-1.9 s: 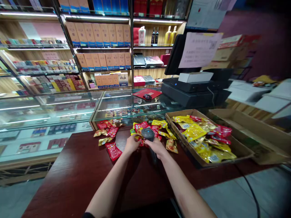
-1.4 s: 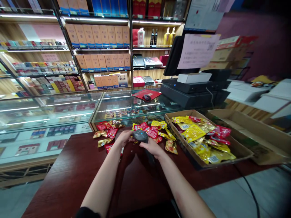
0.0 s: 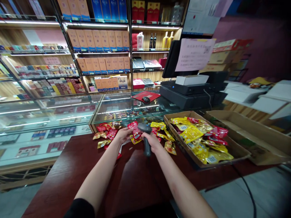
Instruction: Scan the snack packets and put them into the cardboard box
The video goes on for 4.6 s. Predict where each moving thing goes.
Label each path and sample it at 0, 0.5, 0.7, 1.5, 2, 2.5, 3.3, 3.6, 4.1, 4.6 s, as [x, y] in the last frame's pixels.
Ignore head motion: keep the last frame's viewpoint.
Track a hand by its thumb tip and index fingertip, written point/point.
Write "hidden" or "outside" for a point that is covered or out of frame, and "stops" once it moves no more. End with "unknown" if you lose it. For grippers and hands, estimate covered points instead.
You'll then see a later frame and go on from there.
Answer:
handheld barcode scanner: [146, 135] [138, 141] [138, 140] [153, 131] [235, 136] [184, 131] [145, 135] [145, 135] [147, 135] [150, 134]
red snack packet: [135, 130] [133, 120] [132, 120] [142, 127] [205, 133] [203, 152] stops
left hand: [135, 129]/[134, 128] [134, 120]/[133, 119] [134, 119]/[132, 119] [146, 125]/[144, 125] [217, 129]/[213, 128] [164, 121]/[160, 120] [136, 133]/[137, 133] [140, 139]/[139, 134] [139, 137]/[136, 136] [138, 140]/[137, 136]
right hand: [142, 135]/[141, 134] [133, 142]/[134, 145] [134, 141]/[135, 145] [149, 129]/[147, 129] [224, 132]/[220, 129] [178, 131]/[175, 127] [141, 138]/[140, 134] [140, 139]/[139, 135] [141, 134]/[140, 132] [145, 132]/[146, 132]

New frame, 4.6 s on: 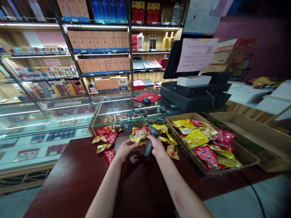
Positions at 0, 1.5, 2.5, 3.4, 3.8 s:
handheld barcode scanner: [151, 138] [141, 147] hidden [158, 139] [151, 141]
gold and orange snack packet: [139, 137] [133, 128] hidden [208, 120] [208, 120]
red snack packet: hidden hidden hidden [152, 137] [146, 144]
left hand: [139, 145]/[138, 140] [132, 129]/[132, 130] [181, 114]/[180, 116] [150, 137]/[154, 132] [145, 147]/[143, 144]
right hand: [146, 136]/[147, 136] [136, 147]/[135, 145] unknown

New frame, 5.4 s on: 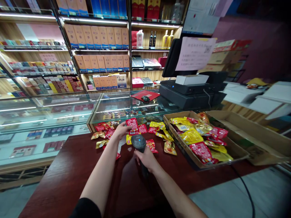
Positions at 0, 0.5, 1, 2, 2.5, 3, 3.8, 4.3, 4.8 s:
handheld barcode scanner: [140, 150] [142, 146] [173, 120] [168, 120] [143, 136] [145, 137] [145, 141] [148, 139] [147, 139]
red snack packet: [132, 125] [133, 124] [161, 118] [198, 120] stops
yellow snack packet: [129, 139] [129, 139] [129, 139] [129, 139] [134, 138] [136, 140] [133, 139] [134, 142] [135, 133]
left hand: [134, 127]/[132, 125] [135, 127]/[132, 125] [164, 118]/[160, 119] [156, 117]/[152, 115] [130, 136]/[130, 133] [129, 136]/[128, 133] [133, 133]/[134, 135] [137, 139]/[136, 138] [134, 134]/[134, 132]
right hand: [134, 151]/[136, 151] [138, 146]/[137, 143] [167, 120]/[166, 120] [163, 121]/[162, 119] [138, 135]/[139, 135] [140, 137]/[141, 135] [141, 145]/[141, 144] [142, 140]/[141, 138] [143, 139]/[141, 135]

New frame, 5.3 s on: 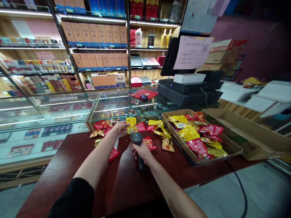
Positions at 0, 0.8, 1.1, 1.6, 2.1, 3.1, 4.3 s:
handheld barcode scanner: [137, 145] [141, 137] [154, 127] [218, 111] [195, 123] [154, 144] [145, 143]
yellow snack packet: [131, 125] [131, 126] [141, 128] [193, 112] [196, 118] stops
red snack packet: [148, 144] [148, 144] [148, 144] [148, 144] [148, 144] [142, 144] hidden
left hand: [132, 123]/[130, 123] [132, 125]/[131, 124] [137, 124]/[139, 124] [189, 101]/[191, 107] [160, 109]/[162, 114] [139, 138]/[142, 143] unknown
right hand: [132, 146]/[133, 148] [136, 138]/[136, 136] [149, 127]/[150, 126] [208, 108]/[209, 108] unknown

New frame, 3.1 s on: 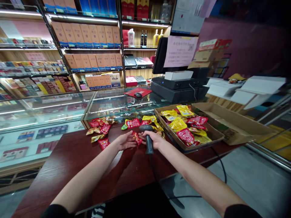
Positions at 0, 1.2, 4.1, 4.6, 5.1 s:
handheld barcode scanner: [147, 136] [138, 136] hidden hidden [139, 129]
red snack packet: [137, 138] hidden [163, 110] stops
red snack packet: [133, 123] [133, 123] [133, 123] [131, 133] [131, 134]
small green snack packet: [125, 127] hidden [124, 125] [123, 137] [125, 149]
right hand: [143, 136]/[142, 134] [133, 137]/[133, 135] unknown

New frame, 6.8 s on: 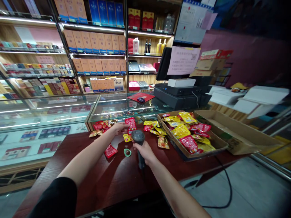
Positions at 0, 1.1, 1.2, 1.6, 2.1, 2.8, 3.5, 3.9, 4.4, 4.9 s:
handheld barcode scanner: [139, 144] [218, 126] [217, 124] [169, 116] [141, 131] [142, 128] [142, 127] [138, 134] [135, 139] [136, 138]
red snack packet: [130, 125] [198, 128] [195, 136] stops
yellow snack packet: [127, 138] [127, 138] [127, 138] [127, 138] [127, 138] [133, 132] [132, 129] [128, 121] stops
left hand: [132, 125]/[128, 125] [197, 121]/[196, 122] [195, 120]/[193, 121] [153, 112]/[153, 112] [123, 130]/[124, 130] [133, 136]/[132, 130] [133, 128]/[133, 131] [130, 122]/[129, 121] stops
right hand: [133, 144]/[133, 143] [208, 123]/[210, 122] [207, 121]/[208, 121] [163, 115]/[162, 114] [136, 130]/[137, 130] [139, 127]/[137, 126] [138, 127]/[136, 124] [133, 135]/[133, 134] [131, 140]/[132, 142] [131, 140]/[132, 141]

